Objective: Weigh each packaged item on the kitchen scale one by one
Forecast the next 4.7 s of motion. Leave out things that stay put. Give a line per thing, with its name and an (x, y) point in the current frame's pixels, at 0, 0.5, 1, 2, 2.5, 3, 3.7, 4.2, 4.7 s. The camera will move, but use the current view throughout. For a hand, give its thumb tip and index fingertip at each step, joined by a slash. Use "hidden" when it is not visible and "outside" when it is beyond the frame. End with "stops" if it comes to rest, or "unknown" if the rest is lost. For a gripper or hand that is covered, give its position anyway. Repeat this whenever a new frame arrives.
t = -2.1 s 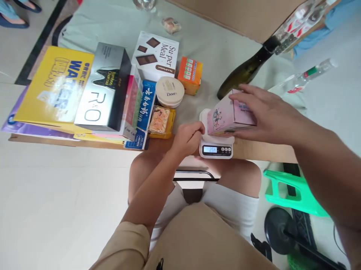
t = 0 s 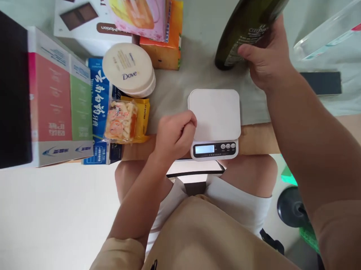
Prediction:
dark pump bottle: (248, 30) (266, 38) (348, 62) (295, 94) (272, 84) (270, 77) (270, 77) (270, 77) (260, 76)
left hand: (188, 123)/(192, 133) (191, 123)/(195, 132) (196, 122)/(196, 135) (193, 137)/(225, 101) (193, 127)/(214, 104) (173, 118)/(194, 101) (181, 114)/(197, 104) (196, 119)/(206, 102) (220, 133)/(220, 98)
right hand: (233, 50)/(256, 12) (240, 56)/(267, 27) (276, 97)/(310, 74) (228, 134)/(245, 87) (228, 142)/(247, 79) (306, 80)/(318, 68) unknown

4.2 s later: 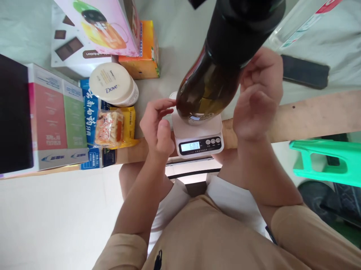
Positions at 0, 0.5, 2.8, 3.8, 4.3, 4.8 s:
dark pump bottle: (217, 75) (211, 75) (155, 43) (142, 50) stops
clear bottle with green label: (307, 21) (307, 21) (307, 21) (307, 21) (311, 6) (218, 62)
left hand: (161, 120)/(173, 104) (188, 129)/(182, 98) (114, 128)/(139, 147) (144, 110)/(154, 133) (143, 105)/(153, 130) (185, 118)/(179, 96)
right hand: (247, 100)/(237, 61) (220, 129)/(218, 99) (150, 96)/(160, 54) (295, 31)/(335, 5) (291, 16)/outside (191, 121)/(207, 70)

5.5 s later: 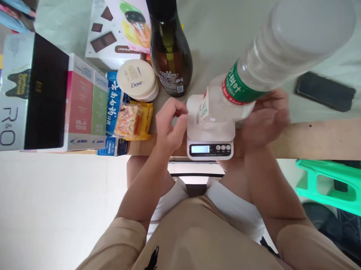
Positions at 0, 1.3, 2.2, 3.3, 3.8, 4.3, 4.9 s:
dark pump bottle: (170, 49) (170, 49) (170, 49) (170, 49) (170, 49) (175, 45) (243, 92)
clear bottle with green label: (240, 89) (240, 89) (240, 89) outside (204, 49) stops
left hand: (190, 115)/(185, 119) (184, 125)/(162, 134) (185, 133)/(169, 137) (181, 133)/(161, 136) (182, 131)/(163, 136) (179, 128)/(159, 132) (182, 129)/(164, 135)
right hand: (288, 107)/(261, 93) (315, 98)/(273, 111) (232, 139)/(252, 90) (196, 49)/(220, 18) (203, 74)/(215, 51) (162, 84)/(177, 45) (220, 135)/(253, 96)

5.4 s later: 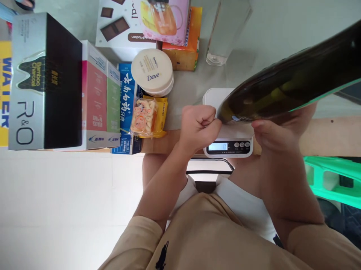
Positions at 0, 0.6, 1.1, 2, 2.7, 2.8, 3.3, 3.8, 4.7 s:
dark pump bottle: (288, 84) (289, 77) (289, 77) (283, 85) outside outside outside outside outside
left hand: (213, 123)/(197, 127) (212, 118)/(185, 129) (217, 116)/(191, 129) (233, 111)/(230, 103) (229, 113)/(221, 107) (226, 113)/(220, 108) (220, 106)/(220, 100) (225, 111)/(219, 107) (37, 180)/(120, 174)
right hand: (243, 134)/(286, 79) outside/(313, 104) outside/(307, 106) (256, 126)/(295, 73) outside outside outside outside (147, 137)/(134, 107)

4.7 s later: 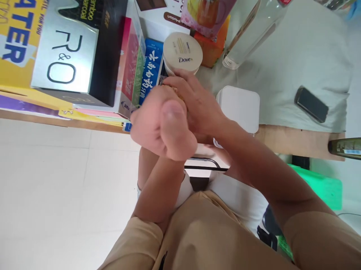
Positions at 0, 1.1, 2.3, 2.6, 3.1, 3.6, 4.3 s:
clear-wrapped pastry snack: (173, 94) (173, 94) (173, 94) (173, 94) (245, 108) (259, 108) (333, 140)
left hand: (166, 89)/(177, 131) (243, 99)/(216, 119) (230, 115)/(212, 120) (233, 114)/(213, 120) (236, 114)/(213, 122) (235, 111)/(212, 122) (225, 120)/(216, 125)
right hand: (165, 118)/(159, 84) (323, 107)/(289, 95) (287, 114)/(281, 101) (254, 125)/(266, 95) (241, 125)/(257, 94) (249, 118)/(265, 94) (311, 147)/(325, 137)

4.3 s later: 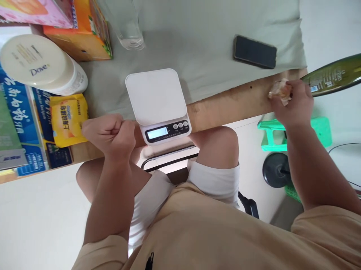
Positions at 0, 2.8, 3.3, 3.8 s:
clear-wrapped pastry snack: (280, 92) (205, 98) hidden hidden
yellow soap packet: (69, 119) (145, 93) (151, 94) (151, 94)
left hand: (127, 126)/(111, 139) (114, 107)/(151, 86) (65, 96)/(94, 128) (108, 105)/(114, 129)
right hand: (270, 104)/(279, 88) (158, 119)/(154, 97) (214, 101)/(203, 94) (203, 106)/(195, 101)

